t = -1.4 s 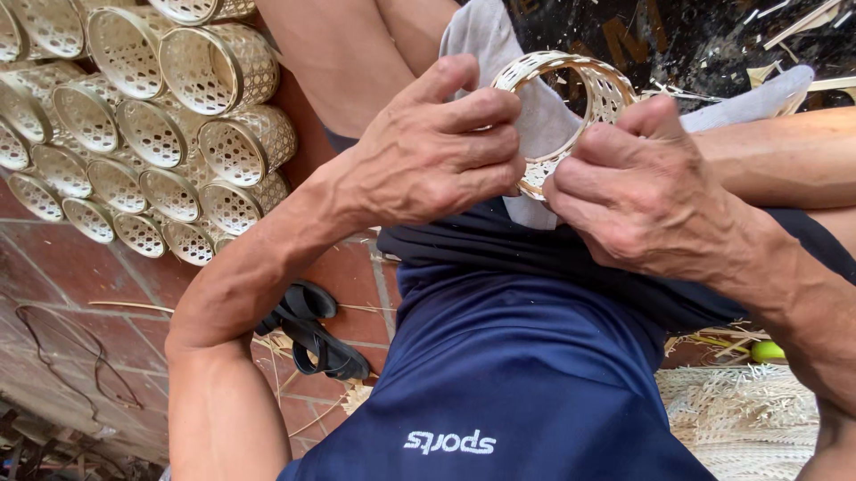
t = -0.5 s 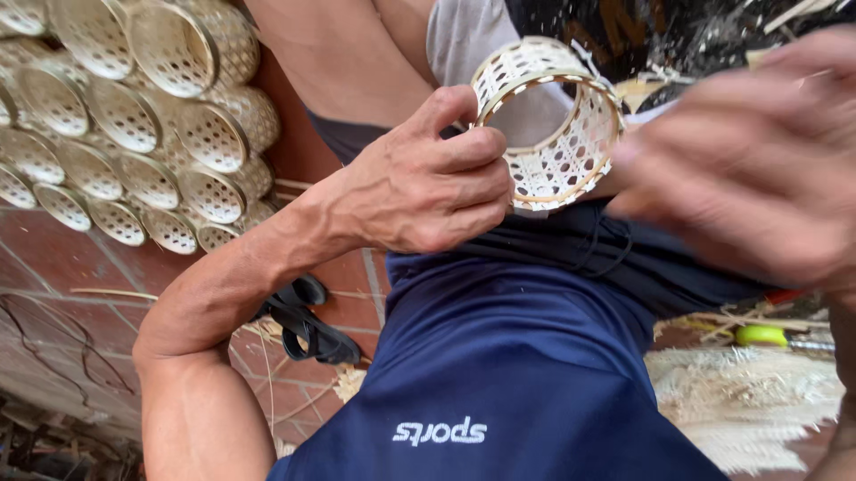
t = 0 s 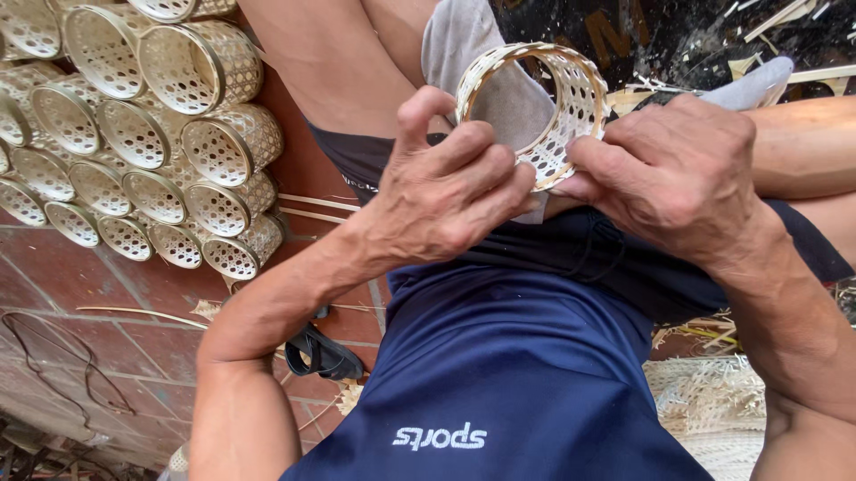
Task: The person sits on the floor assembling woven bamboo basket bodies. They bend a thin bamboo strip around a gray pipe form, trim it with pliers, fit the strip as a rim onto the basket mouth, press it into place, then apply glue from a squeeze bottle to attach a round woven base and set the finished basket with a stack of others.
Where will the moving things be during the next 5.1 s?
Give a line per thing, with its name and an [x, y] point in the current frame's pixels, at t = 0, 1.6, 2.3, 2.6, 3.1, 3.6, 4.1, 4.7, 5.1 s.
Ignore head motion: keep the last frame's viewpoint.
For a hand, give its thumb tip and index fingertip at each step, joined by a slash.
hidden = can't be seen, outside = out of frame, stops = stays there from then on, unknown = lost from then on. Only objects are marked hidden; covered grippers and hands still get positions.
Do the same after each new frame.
openwork bamboo basket body: [531, 118] outside outside outside outside outside outside outside outside
left hand: [504, 195]/[519, 171] outside outside outside outside outside outside outside outside
right hand: [557, 179]/[580, 151] outside outside outside outside outside outside outside outside

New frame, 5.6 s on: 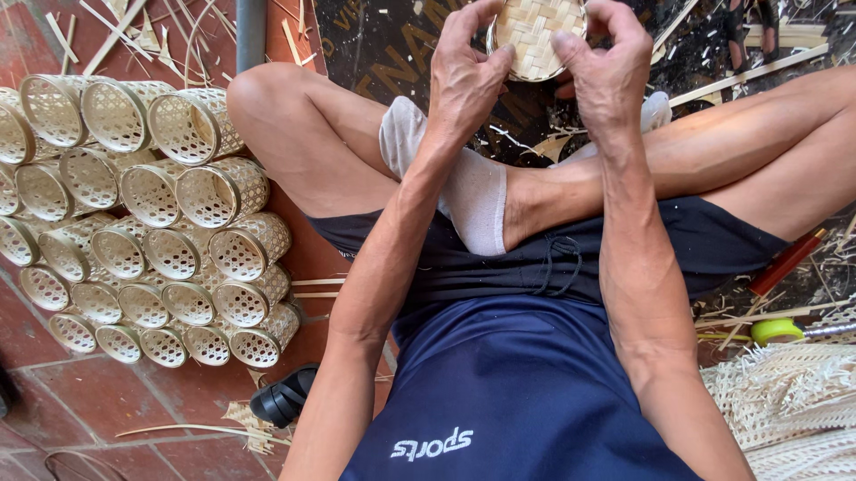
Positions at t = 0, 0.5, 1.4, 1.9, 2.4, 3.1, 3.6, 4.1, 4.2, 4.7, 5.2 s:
openwork bamboo basket body: [535, 40] [538, 37] [509, 17] stops
round woven base: [538, 33] [539, 29] [513, 13] stops
gray plastic pipe: [250, 29] [250, 29] [250, 29] outside outside [569, 94] [576, 140] [552, 145] [570, 165] [663, 268] [577, 87]
thin bamboo strip: hidden hidden hidden hidden hidden [827, 111] [762, 191] [680, 244] [687, 222] [507, 166] [617, 244]
left hand: [506, 46]/[496, 1] [516, 60]/[500, 2] [459, 44]/[437, 9] outside outside [551, 127]/[564, 52] [543, 145]/[574, 170] [504, 161]/[561, 184] [506, 184]/[571, 215] [564, 286]/[627, 301] [534, 151]/[506, 75]
right hand: [552, 34]/[575, 11] [532, 58]/[574, 3] outside unknown

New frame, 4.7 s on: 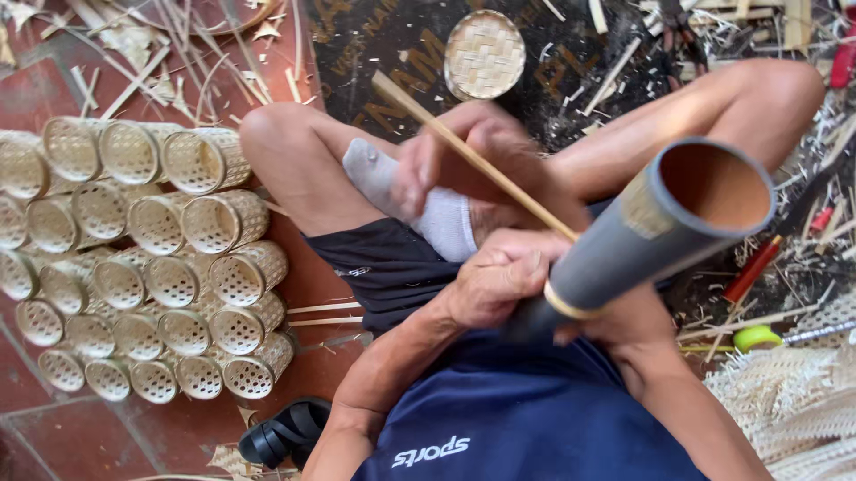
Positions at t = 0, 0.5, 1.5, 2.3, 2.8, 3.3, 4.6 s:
gray plastic pipe: [622, 247] [535, 102] [443, 184] [431, 167] [481, 94] [518, 133] [518, 144]
thin bamboo strip: [481, 163] [579, 225] hidden hidden hidden hidden hidden
thin bamboo strip: hidden hidden hidden hidden [651, 29] [671, 239] [572, 199]
left hand: [538, 265]/[597, 283] [507, 159]/[478, 97] [445, 171]/[463, 180] [435, 168]/[470, 161] [473, 115]/[495, 96] [486, 141]/[533, 168] [467, 180]/[510, 159]
right hand: [603, 223]/[559, 239] [589, 255]/[610, 226] outside [387, 8]/[403, 3] [591, 59]/[588, 59] [765, 304]/[753, 264] [677, 207]/[664, 198]

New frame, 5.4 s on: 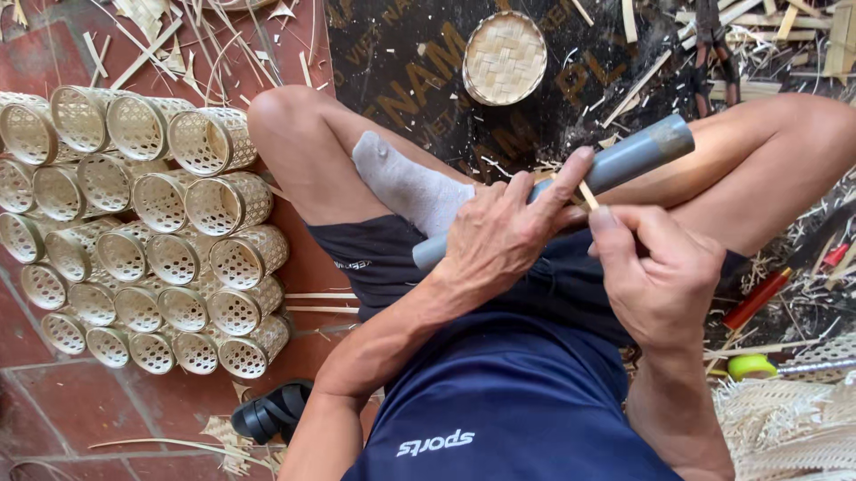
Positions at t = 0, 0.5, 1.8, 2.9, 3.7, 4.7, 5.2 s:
openwork bamboo basket body: [504, 59] [504, 59] [504, 59] [508, 60] [499, 67] [510, 67] [505, 79]
round woven base: [504, 57] [504, 57] [504, 57] [508, 68] [499, 73] [511, 76] [506, 86]
gray plastic pipe: [559, 190] [634, 273] hidden [307, 33] stops
thin bamboo strip: [588, 198] [605, 292] [625, 184] [509, 18] [500, 24] [546, 46] hidden
left hand: [575, 214]/[581, 147] [581, 266]/[600, 304] [352, 0]/outside [478, 125]/[495, 100] [482, 114]/[488, 98] [467, 124]/[484, 98] [472, 122]/[480, 101]
right hand: [602, 229]/[607, 233] [628, 298]/[656, 225] [676, 111]/[683, 98] [535, 118]/[525, 109] [527, 116]/[515, 106] [517, 115]/[520, 96] [513, 110]/[519, 103]

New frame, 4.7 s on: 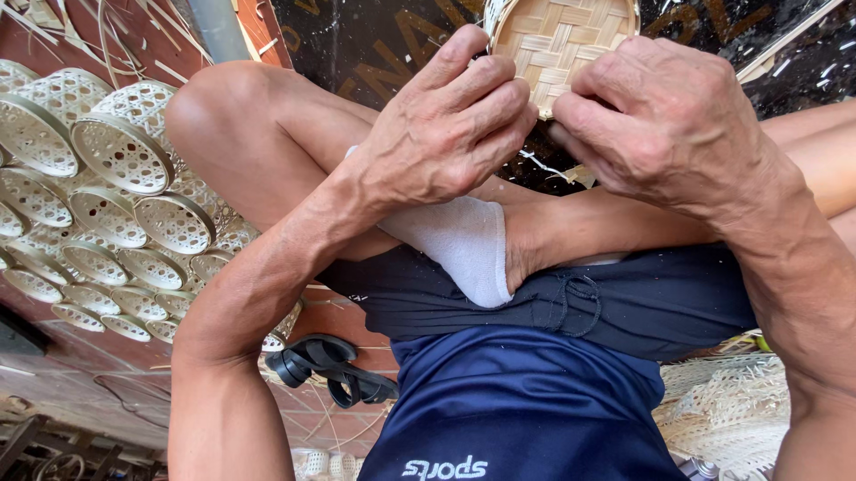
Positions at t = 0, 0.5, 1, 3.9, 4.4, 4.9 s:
openwork bamboo basket body: [562, 47] [552, 68] [551, 67] [513, 84] [514, 81] [523, 87]
round woven base: [562, 47] [552, 68] [551, 67] [517, 82] [517, 79] [526, 85]
left hand: [488, 140]/[516, 106] [496, 143]/[511, 116] [505, 143]/[515, 114] [480, 132]/[523, 102] [478, 134]/[522, 102] [485, 136]/[530, 118]
right hand: [565, 133]/[573, 110] [560, 116]/[570, 115] [565, 112]/[575, 113] unknown

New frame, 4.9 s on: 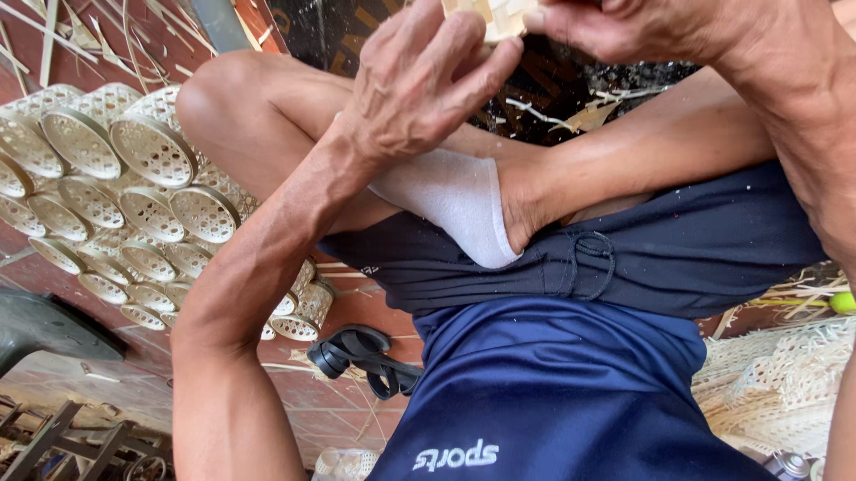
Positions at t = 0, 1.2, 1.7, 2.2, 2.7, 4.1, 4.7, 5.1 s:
openwork bamboo basket body: [495, 16] [508, 17] outside outside outside outside outside outside
round woven base: [498, 13] [508, 13] outside outside outside outside outside outside
gray plastic pipe: [219, 23] [219, 23] [219, 23] [219, 23] [219, 23] outside outside outside
left hand: [468, 78]/[504, 44] [482, 58]/[496, 27] [478, 64]/[487, 41] outside outside [415, 12]/outside [529, 43]/outside [531, 36]/outside

